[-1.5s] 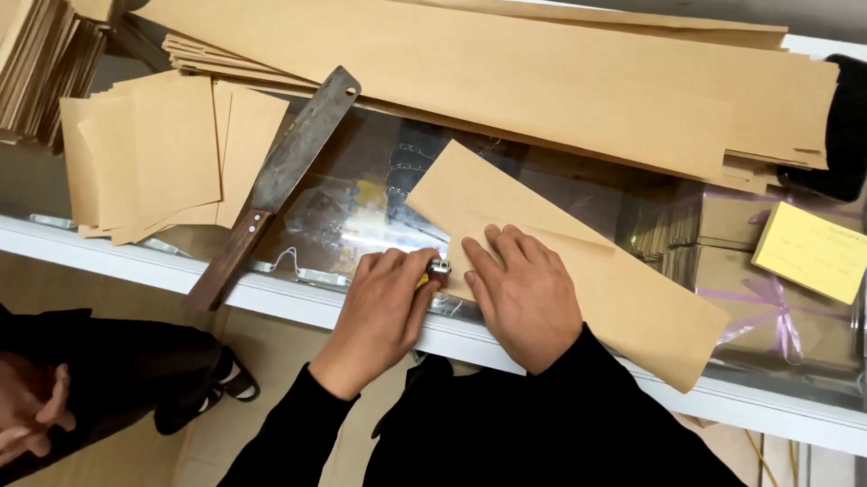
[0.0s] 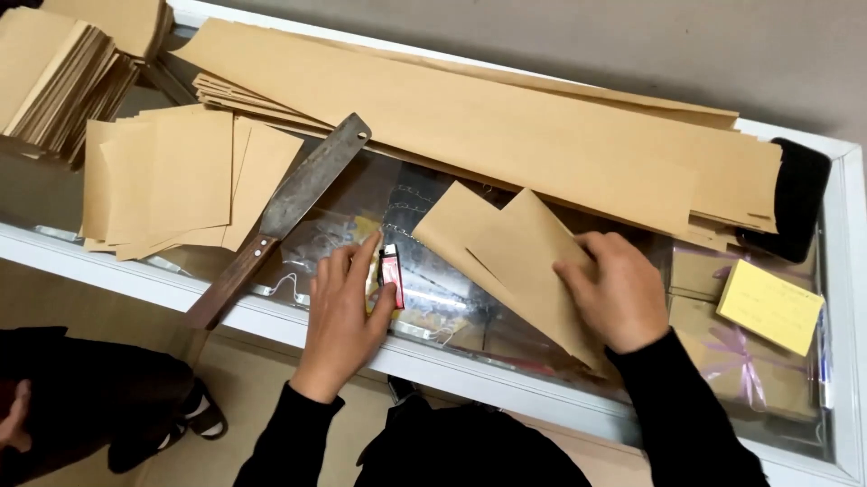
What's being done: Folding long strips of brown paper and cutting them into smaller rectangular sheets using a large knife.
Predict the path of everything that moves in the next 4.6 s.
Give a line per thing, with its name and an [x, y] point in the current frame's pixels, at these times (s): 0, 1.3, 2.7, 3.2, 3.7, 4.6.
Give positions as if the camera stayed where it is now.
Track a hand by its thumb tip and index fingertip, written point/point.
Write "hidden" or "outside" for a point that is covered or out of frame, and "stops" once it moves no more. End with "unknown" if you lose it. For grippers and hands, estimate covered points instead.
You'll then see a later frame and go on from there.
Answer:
large knife with wooden handle: [280, 219] [288, 213] [423, 276] [453, 267] [412, 282] [407, 282]
folded brown paper sheet: [535, 264] [557, 281] [552, 282] [542, 300] [566, 298] [557, 305]
left hand: [391, 288]/[377, 236] [293, 256]/[253, 215] [430, 302]/[407, 266] [451, 296]/[426, 261] [413, 309]/[391, 269] [413, 309]/[394, 268]
right hand: [558, 268]/[572, 245] [556, 279]/[549, 291] [560, 289]/[553, 293] [551, 304]/[540, 304] [575, 302]/[569, 310] [566, 309]/[554, 313]

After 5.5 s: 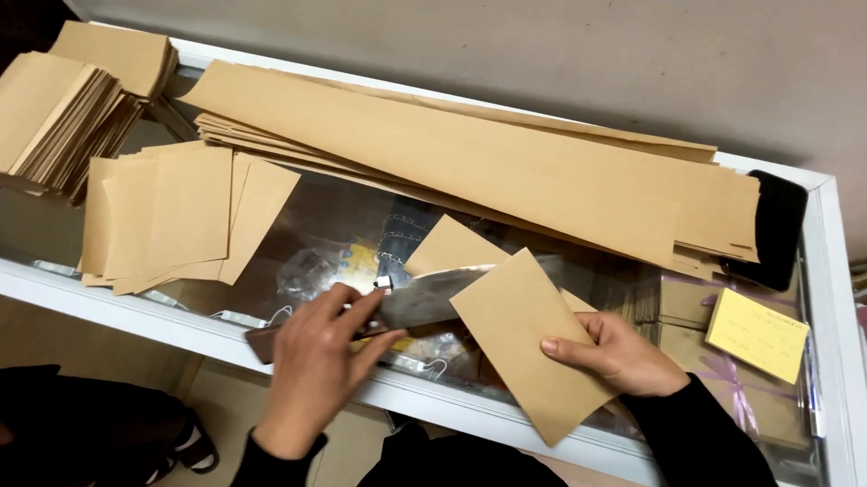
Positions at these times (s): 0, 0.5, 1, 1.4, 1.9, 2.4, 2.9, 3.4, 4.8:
large knife with wooden handle: [404, 308] [432, 307] [341, 268] [313, 260] [304, 266] stops
folded brown paper sheet: [536, 345] [528, 354] [528, 354] [486, 330] [393, 264] [175, 211] [163, 214] stops
brown paper strip: [454, 250] [454, 250] [454, 250] [454, 250] [454, 250] [454, 250] [505, 297] [500, 297] [520, 316]
left hand: [401, 337]/[381, 296] [430, 335]/[408, 294] [347, 305]/[319, 269] [322, 288]/[287, 267] [333, 307]/[288, 251] [131, 243]/[87, 216] [275, 312]/[265, 270] [388, 331]/[371, 278] [509, 361]/[534, 317]
right hand: [545, 346]/[530, 348] [536, 355]/[521, 353] [536, 353]/[524, 355] [497, 335]/[487, 328] [403, 279]/[399, 290] [464, 263]/[468, 252] [505, 308]/[548, 253] [523, 281]/[521, 273] [575, 333]/[561, 335]

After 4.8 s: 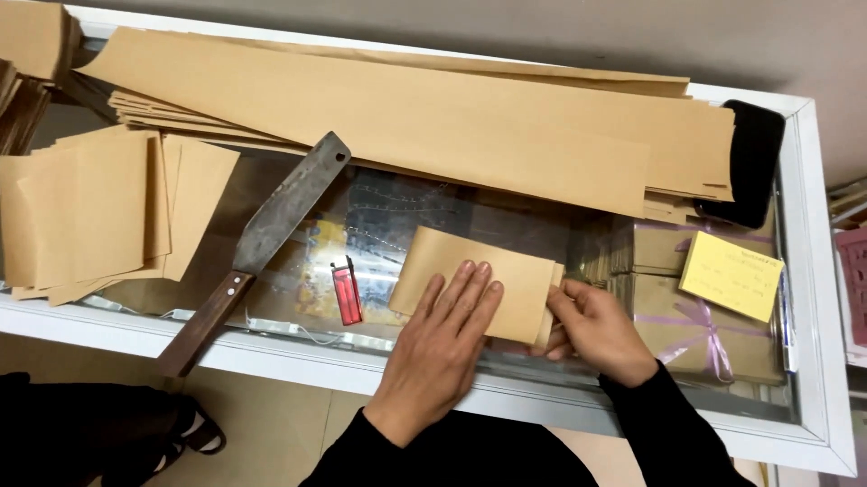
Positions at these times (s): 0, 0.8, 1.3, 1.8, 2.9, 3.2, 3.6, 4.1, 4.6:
red lighter: [347, 291] [347, 291] [347, 291] [347, 291] [347, 291] [347, 291] [347, 291] [356, 273] [396, 253]
brown paper strip: [481, 284] [482, 294] [487, 299] [486, 301] [491, 297] [486, 285] [490, 283] [491, 283] [484, 290]
left hand: [476, 330]/[497, 283] [521, 352]/[511, 290] [437, 309]/[436, 257] [436, 306]/[438, 258] [433, 308]/[437, 262] [431, 309]/[435, 263] [373, 279]/[362, 239] [366, 284]/[358, 261] [399, 263]/[404, 247]
right hand: [547, 291]/[534, 294] [541, 290]/[545, 316] [542, 298]/[556, 320] [543, 298]/[556, 319] [545, 295]/[553, 317] [463, 292]/[467, 263] [422, 301]/[431, 267] [404, 326]/[417, 282] [398, 331]/[417, 279]

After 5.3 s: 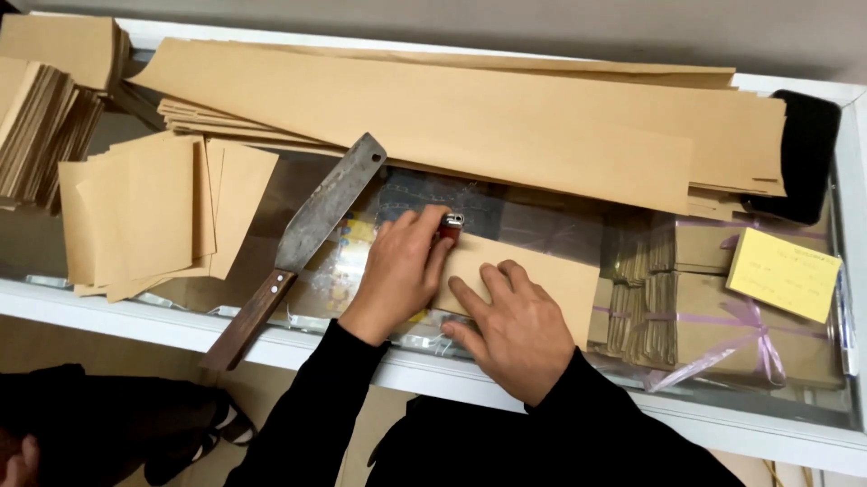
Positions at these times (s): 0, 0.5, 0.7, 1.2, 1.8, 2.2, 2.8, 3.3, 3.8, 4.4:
large knife with wooden handle: [295, 252] [295, 252] [295, 252] [295, 252] [295, 252] [295, 252] [295, 252] [305, 255] [361, 297] [370, 297]
red lighter: [448, 227] [421, 310] [402, 304] [383, 328] [370, 315] [335, 358] stops
brown paper strip: [518, 288] [520, 289] [520, 290] [516, 290] [516, 298] [492, 306] [506, 294] [562, 264] [575, 252] [552, 260]
left hand: [448, 241]/[451, 223] [430, 318]/[435, 298] [424, 302]/[425, 275] [402, 326]/[398, 282] [391, 298]/[375, 265] [438, 297]/[435, 298] [348, 281]/[329, 255] [314, 292]/[272, 249] [366, 328]/[339, 286] [380, 326]/[349, 287]
right hand: [440, 327]/[458, 283] [448, 328]/[456, 286] [451, 328]/[457, 287] [476, 324]/[479, 283] [536, 311]/[557, 264] [529, 323]/[532, 308] [515, 324]/[504, 315] [568, 279]/[553, 279] [576, 271]/[560, 271] [553, 283]/[542, 277]

